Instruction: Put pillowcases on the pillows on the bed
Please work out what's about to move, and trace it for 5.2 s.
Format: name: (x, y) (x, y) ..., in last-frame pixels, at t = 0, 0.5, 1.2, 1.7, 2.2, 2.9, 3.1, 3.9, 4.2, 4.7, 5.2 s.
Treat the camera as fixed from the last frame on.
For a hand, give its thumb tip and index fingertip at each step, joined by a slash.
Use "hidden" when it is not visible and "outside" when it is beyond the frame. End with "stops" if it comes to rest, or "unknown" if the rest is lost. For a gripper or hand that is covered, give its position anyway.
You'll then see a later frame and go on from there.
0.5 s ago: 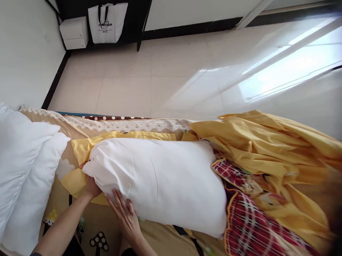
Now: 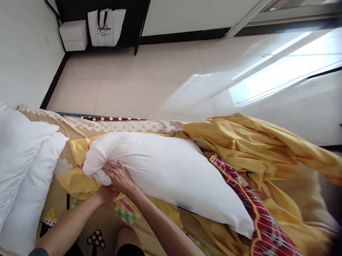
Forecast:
white pillow: (163, 176) (158, 177) (158, 181) (159, 180) (160, 184) (162, 182) (161, 179) (159, 172) (153, 171) (156, 172) (160, 179)
yellow pillowcase: (83, 178) (80, 174) (80, 167) (81, 165) (83, 173) (90, 166) (88, 168) (92, 157) (88, 160) (87, 166) (85, 178)
left hand: (114, 204)/(117, 195) (94, 196)/(96, 194) (87, 190)/(89, 188) (91, 192)/(91, 191) (83, 162)/(85, 164) (91, 162)/(91, 162) (94, 151)/(97, 150) (87, 172)/(89, 168) (85, 177)/(84, 175) (120, 206)/(121, 217) (128, 215)/(129, 226)
right hand: (109, 174)/(103, 171) (116, 191)/(113, 194) (98, 185)/(98, 188) (101, 151)/(100, 145) (101, 167)/(101, 159) (118, 157)/(121, 144) unknown

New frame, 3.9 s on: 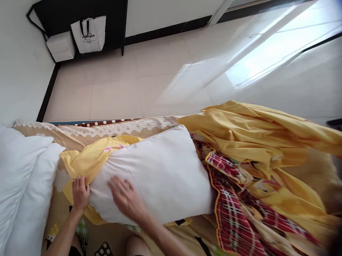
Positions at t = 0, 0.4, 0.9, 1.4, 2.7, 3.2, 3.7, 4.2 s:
white pillow: (155, 176) (151, 175) (154, 176) (159, 182) hidden (145, 176) (144, 172) (146, 171)
yellow pillowcase: (88, 167) (85, 170) (85, 177) (83, 191) (84, 185) (83, 184) (83, 191) (85, 200)
left hand: (85, 183)/(86, 179) (84, 189)/(83, 187) (122, 218)/(124, 230) (130, 227)/(132, 240) (113, 165)/(116, 163) (96, 212)/(101, 206) (127, 238)/(128, 236) (143, 239)/(144, 230)
right hand: (116, 193)/(107, 184) (120, 206)/(106, 196) (110, 196)/(103, 191) (99, 203)/(93, 201) unknown

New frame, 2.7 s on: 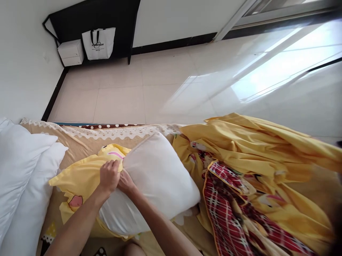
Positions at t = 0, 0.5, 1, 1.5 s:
yellow pillowcase: (85, 183) (85, 183) (83, 191) (85, 200)
left hand: (115, 166)/(119, 164) (96, 212)/(101, 206) (125, 242)/(126, 240) (142, 244)/(142, 236)

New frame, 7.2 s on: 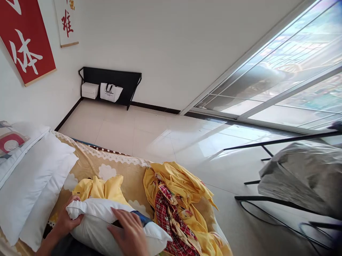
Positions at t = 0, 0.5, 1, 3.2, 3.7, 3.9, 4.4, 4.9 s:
white pillow: (112, 228) (103, 227) (102, 231) (104, 226) (112, 222) (113, 216) (114, 207) (110, 199)
yellow pillowcase: (100, 191) (100, 191) (100, 191) (101, 189) (100, 184) (92, 186) (72, 191) (77, 197)
left hand: (81, 215)/(81, 204) (93, 225)/(103, 221) (92, 211)/(95, 207) (78, 196)/(79, 196) (78, 208)/(81, 207) unknown
right hand: (113, 225)/(115, 210) (110, 220)/(109, 204) (94, 227)/(104, 204) (102, 216)/(103, 219) (117, 209)/(117, 220) unknown

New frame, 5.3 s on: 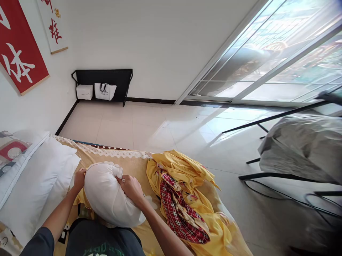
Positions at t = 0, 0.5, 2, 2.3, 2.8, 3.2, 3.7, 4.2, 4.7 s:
white pillow: (111, 196) (102, 214) (86, 206) (85, 205) (85, 198) (93, 205) (93, 211) (93, 214) (94, 213)
yellow pillowcase: (81, 196) (96, 182) hidden (101, 184) (107, 186) (103, 174) (106, 170) (90, 179) (102, 180)
left hand: (85, 175)/(89, 176) (81, 184)/(81, 191) (77, 196)/(83, 185) (76, 194)/(82, 189) (73, 181)/(78, 175) (86, 199)/(91, 197) (87, 215)/(96, 202) (94, 207)/(101, 204) (92, 202)/(97, 197)
right hand: (117, 177)/(120, 184) (103, 200)/(104, 205) unknown

